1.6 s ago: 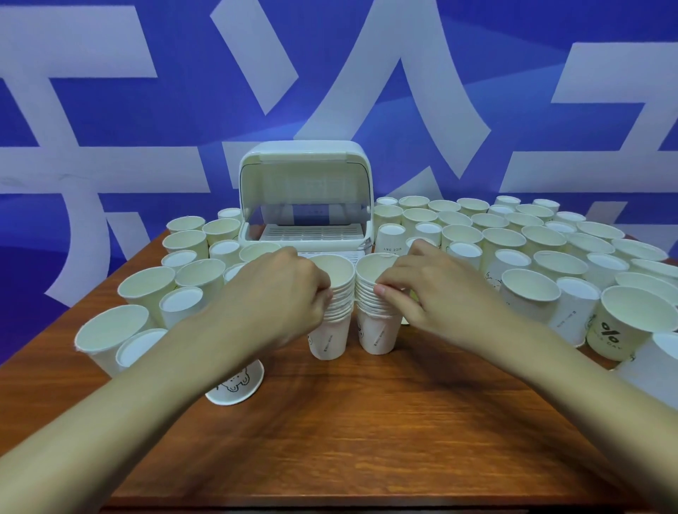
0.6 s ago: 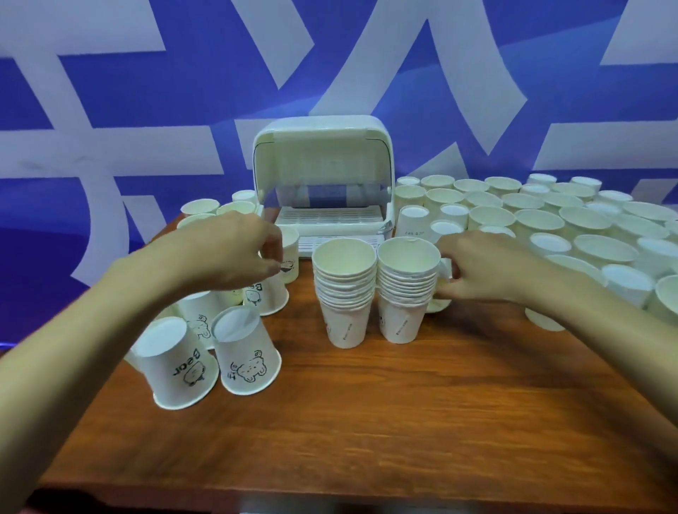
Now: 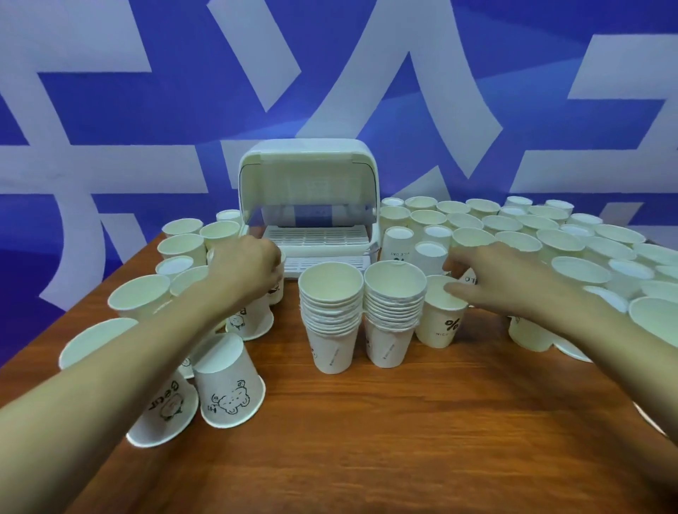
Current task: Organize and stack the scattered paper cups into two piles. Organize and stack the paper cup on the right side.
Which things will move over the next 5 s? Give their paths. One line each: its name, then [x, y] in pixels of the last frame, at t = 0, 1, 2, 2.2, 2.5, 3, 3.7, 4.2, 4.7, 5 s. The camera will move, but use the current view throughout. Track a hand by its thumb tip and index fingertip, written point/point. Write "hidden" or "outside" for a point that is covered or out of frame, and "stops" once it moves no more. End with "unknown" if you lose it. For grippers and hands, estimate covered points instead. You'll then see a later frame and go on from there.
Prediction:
tall stack of paper cups: [332, 318] [332, 318] [319, 284] [316, 274] [316, 265] stops
tall stack of paper cups: [392, 314] [392, 314] [365, 279] [361, 270] [361, 262] stops
paper cup with round dark logo: [273, 278] [348, 260] [316, 243] [312, 236] [303, 231] stops
paper cup with percent sign: [442, 312] [407, 246] [363, 242] [359, 235] stops
paper cup with Bear print: [163, 408] [163, 408] [163, 408] [163, 408] [163, 408] [142, 391] [286, 362] [301, 336] [299, 266] [319, 202]
paper cup with Hi rabbit print: [228, 380] [228, 380] [228, 380] [228, 380] [228, 380] [226, 383] [351, 355] [364, 364] [378, 267] [370, 176]
left hand: [286, 263]/[271, 271] [359, 221]/[353, 217] [326, 252]/[307, 267] [324, 246]/[301, 263] [301, 243]/[305, 224] [134, 426]/[171, 339] [317, 414]/[292, 340] [310, 323]/[297, 296] [315, 237]/[298, 240] [332, 183]/[318, 185]
right hand: [446, 283]/[443, 270] [430, 241]/[421, 243] [369, 257]/[372, 265] [365, 249]/[368, 255] [345, 258]/[337, 245] [205, 386]/[182, 329] [333, 363]/[313, 303] [336, 354]/[329, 329] [358, 242]/[368, 243] [377, 171]/[375, 172]

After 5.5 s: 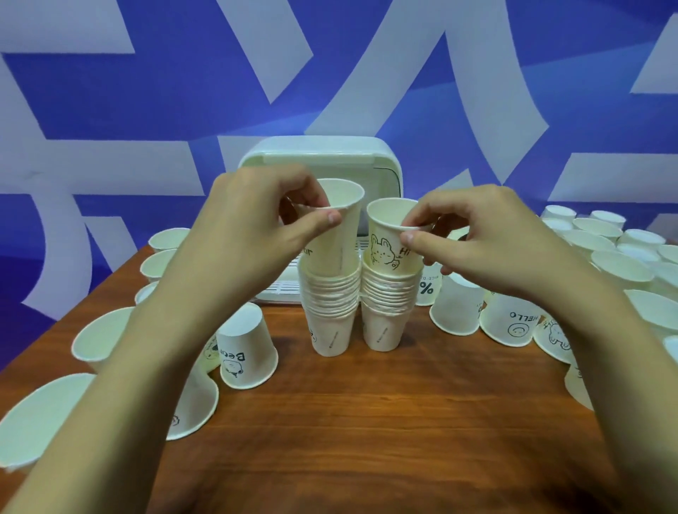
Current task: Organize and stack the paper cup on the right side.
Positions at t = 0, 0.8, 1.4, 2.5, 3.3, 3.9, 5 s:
paper cup with Bear print: [332, 226] [330, 259] [330, 259] [330, 259] [330, 259] [330, 259] hidden
paper cup with Hi rabbit print: [394, 238] [392, 256] [392, 256] [392, 256] [392, 256] [392, 256] hidden
paper cup with percent sign: [459, 305] [459, 305] [481, 312] [487, 382] [489, 356] [342, 199] [338, 253]
paper cup with HELLO smiley: [511, 318] [511, 318] [526, 307] [527, 321] [525, 305] [409, 185] [387, 247]
left hand: [345, 209]/[331, 212] [352, 226]/[346, 230] [485, 294]/[481, 263] [504, 343]/[481, 286] [508, 301]/[494, 304] [347, 168]/[339, 171] [339, 270]/[336, 265]
right hand: [403, 235]/[402, 241] [463, 214]/[460, 220] [521, 298]/[520, 261] [516, 317]/[520, 297] [532, 291]/[533, 290] [441, 180]/[428, 175] [419, 218]/[408, 221]

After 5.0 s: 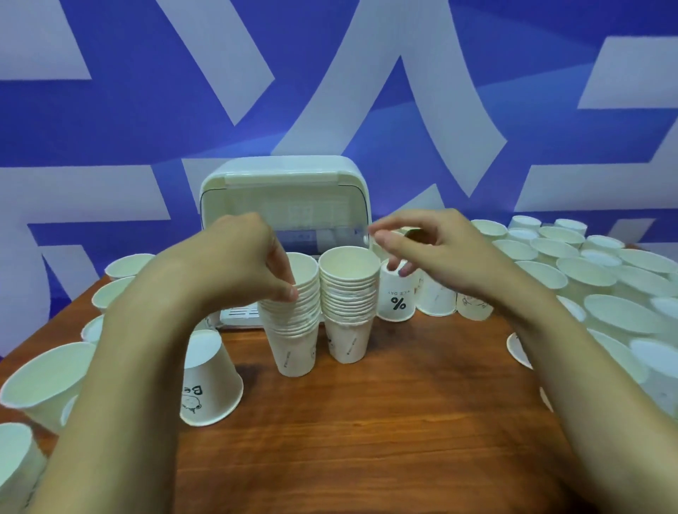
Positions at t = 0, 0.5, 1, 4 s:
paper cup with Hi rabbit print: [475, 305] [475, 305] [480, 306] [365, 380]
paper cup with Hi rabbit print: [583, 379] [583, 379] [583, 379] [617, 385]
left hand: [300, 291]/[297, 286] [427, 248]/[417, 242] [462, 331]/[454, 268] [559, 347]/[579, 298]
right hand: [379, 233]/[370, 237] [393, 295]/[391, 274] [444, 316]/[441, 303] [579, 389]/[599, 370]

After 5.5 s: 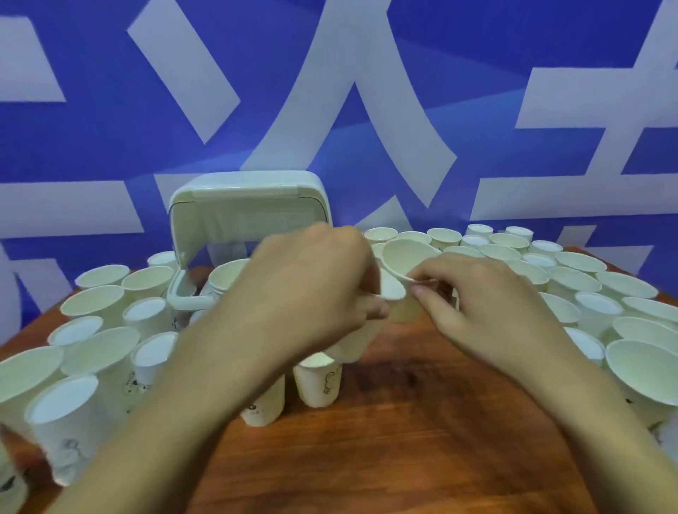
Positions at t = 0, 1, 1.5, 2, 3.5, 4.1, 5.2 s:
paper cup with rabbit print: [366, 318] [270, 339] hidden hidden [254, 359] [254, 359] hidden
paper cup with Hi rabbit print: [407, 278] [324, 323] [321, 331] [318, 343] [318, 343] [318, 343] hidden
paper cup with HELLO smiley: outside outside outside outside [579, 456] [472, 427] [254, 327]
paper cup with blue whale logo: outside outside outside outside outside [560, 444] [308, 324]
left hand: [401, 294]/[383, 282] [265, 346]/[243, 324] unknown
right hand: [414, 287]/[408, 286] [308, 335]/[311, 332] unknown

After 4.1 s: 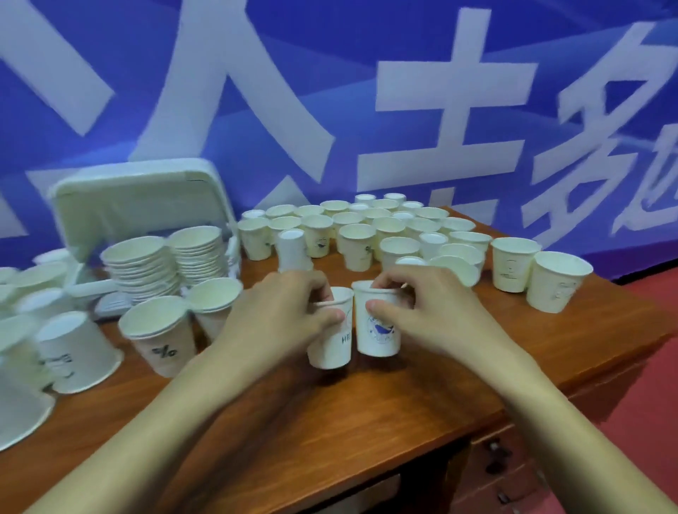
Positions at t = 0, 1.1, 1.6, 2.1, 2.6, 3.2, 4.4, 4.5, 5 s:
paper cup with HELLO smiley: [332, 327] [150, 286] [161, 304] [164, 313] [164, 313] [164, 313] [164, 313] [164, 313] hidden
paper cup with blue whale logo: [377, 319] [198, 277] [204, 284] [213, 292] [213, 292] [213, 292] [213, 292] [213, 292] hidden
paper cup with percent sign: [453, 272] [453, 272] [453, 272] [453, 272] [453, 278] [453, 285] [129, 259] [116, 266] [160, 288]
paper cup with rabbit print: [555, 282] [555, 282] [555, 282] [555, 282] [555, 282] [547, 284] [223, 240] [208, 247] [223, 269]
left hand: [347, 308]/[325, 307] [135, 275]/[134, 285] [162, 299]/[144, 333] [176, 280]/[166, 299] [406, 240]/[405, 238] [476, 286]/[461, 281] [110, 243]/[111, 246] [96, 250]/[98, 250] [155, 280]/[147, 284]
right hand: [371, 301]/[374, 294] [189, 277]/[198, 277] [183, 290]/[205, 300] [195, 285]/[210, 285] [401, 249]/[399, 245] [548, 273]/[550, 266] [189, 228]/[195, 224] [170, 235]/[176, 231] [195, 266]/[198, 261]

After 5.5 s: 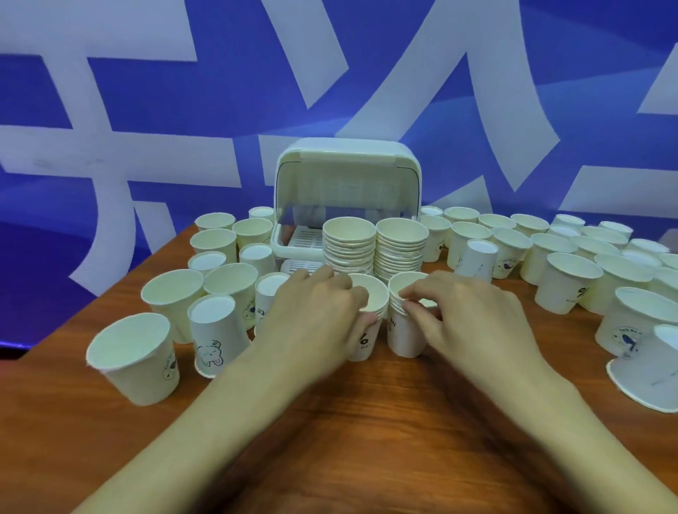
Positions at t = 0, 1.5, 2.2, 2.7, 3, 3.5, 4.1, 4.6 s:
paper cup with blue whale logo: [136, 358] [209, 316] [373, 281] [368, 293] [357, 292] stops
paper cup with Hi rabbit print: [218, 335] [288, 351] [423, 279] [415, 288] [400, 293] stops
paper cup with round dark logo: [233, 291] [233, 291] [233, 291] [233, 291] [233, 293] [234, 296] [227, 335] [237, 343]
paper cup with Bear print: [271, 294] [271, 294] [271, 294] [271, 294] [271, 294] [265, 319] [260, 331] [285, 374]
left hand: [378, 305]/[359, 302] [211, 307]/[194, 303] [382, 283]/[370, 278] [376, 303]/[362, 307] [313, 268]/[300, 269] [236, 289]/[232, 281] [229, 306]/[228, 305] [239, 333]/[235, 331]
right hand: [402, 302]/[400, 296] [274, 313]/[283, 310] [417, 279]/[420, 281] [402, 297]/[408, 302] [363, 275]/[368, 274] [249, 294]/[257, 272] [240, 354]/[259, 297] [256, 338]/[269, 317]

